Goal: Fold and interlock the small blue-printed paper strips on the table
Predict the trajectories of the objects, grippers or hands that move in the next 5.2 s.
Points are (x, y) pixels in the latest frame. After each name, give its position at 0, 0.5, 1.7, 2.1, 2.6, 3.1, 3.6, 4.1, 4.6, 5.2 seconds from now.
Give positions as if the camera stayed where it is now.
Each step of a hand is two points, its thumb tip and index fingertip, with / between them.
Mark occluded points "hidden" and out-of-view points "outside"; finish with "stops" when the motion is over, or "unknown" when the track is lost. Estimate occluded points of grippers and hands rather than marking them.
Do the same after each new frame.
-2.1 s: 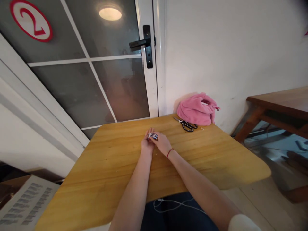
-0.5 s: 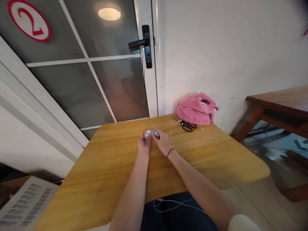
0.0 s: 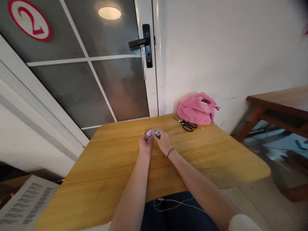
left hand: (147, 134)/(145, 130) (147, 134)/(145, 130) (147, 135)/(145, 130) (149, 134)/(149, 130) (151, 133)/(150, 130) (152, 132)/(151, 129) (149, 135)/(145, 131) (151, 133)/(154, 131) (150, 133)/(149, 131) (147, 132)/(147, 127)

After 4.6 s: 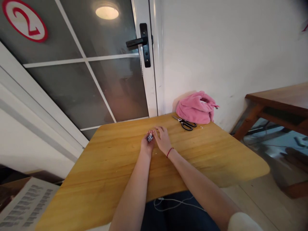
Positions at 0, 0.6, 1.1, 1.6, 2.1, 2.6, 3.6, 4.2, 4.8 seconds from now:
right hand: (154, 131)/(153, 128) (153, 134)/(150, 133) (154, 131)/(153, 133) (155, 130)/(151, 132) (154, 131)/(151, 136) (153, 132)/(150, 135) (155, 130)/(149, 132) (152, 133)/(150, 137) (149, 136)/(152, 136)

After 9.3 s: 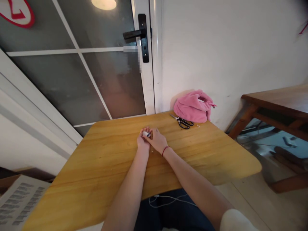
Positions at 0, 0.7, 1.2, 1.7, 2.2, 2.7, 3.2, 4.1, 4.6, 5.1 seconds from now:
bunch of blue-printed paper strips: (147, 134) (148, 133) (146, 132) (148, 132) (146, 135) (142, 133) (143, 132) (146, 133) (140, 135) (148, 135)
left hand: (144, 131)/(143, 130) (147, 132)/(145, 130) (143, 133)/(140, 130) (144, 131)/(147, 129) (145, 132)/(142, 129) (140, 130)/(137, 128) (141, 131)/(137, 128) (147, 131)/(145, 128) (138, 132)/(135, 129) (144, 130)/(146, 129)
right hand: (144, 136)/(150, 133) (146, 135)/(149, 132) (147, 132)/(149, 131) (148, 132)/(149, 131) (150, 129)/(151, 128) (142, 138)/(146, 134) (147, 134)/(149, 135) (153, 128)/(150, 130) (148, 147)/(151, 141) (150, 130)/(150, 130)

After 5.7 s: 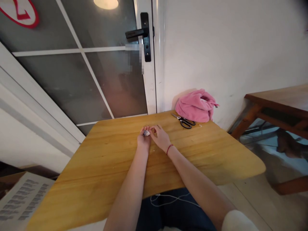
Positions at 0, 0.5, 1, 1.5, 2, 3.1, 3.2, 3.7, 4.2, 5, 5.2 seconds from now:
bunch of blue-printed paper strips: (147, 133) (149, 132) (150, 132) (151, 132) (151, 132) (154, 131) (153, 132) (149, 133) (148, 132) (148, 132) (150, 132)

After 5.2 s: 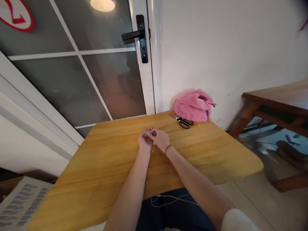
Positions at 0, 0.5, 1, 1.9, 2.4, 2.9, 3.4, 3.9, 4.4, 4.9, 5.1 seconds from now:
bunch of blue-printed paper strips: (149, 133) (149, 133) (149, 133) (149, 132) (149, 132) (144, 135) (141, 136) (146, 134) stops
left hand: (144, 131)/(146, 130) (147, 132)/(145, 129) (144, 131)/(146, 130) (148, 133)/(144, 129) (146, 133)/(144, 130) (143, 132)/(140, 130) (141, 132)/(138, 129) (146, 130)/(146, 131) (144, 131)/(141, 128) stops
right hand: (147, 133)/(150, 134) (146, 134)/(150, 133) (148, 131)/(151, 130) (147, 132)/(152, 130) (150, 128)/(152, 127) (153, 132)/(154, 132) (154, 146)/(152, 142) (150, 133)/(147, 132) (147, 136)/(146, 131) (146, 137)/(148, 132) (146, 137)/(149, 132)

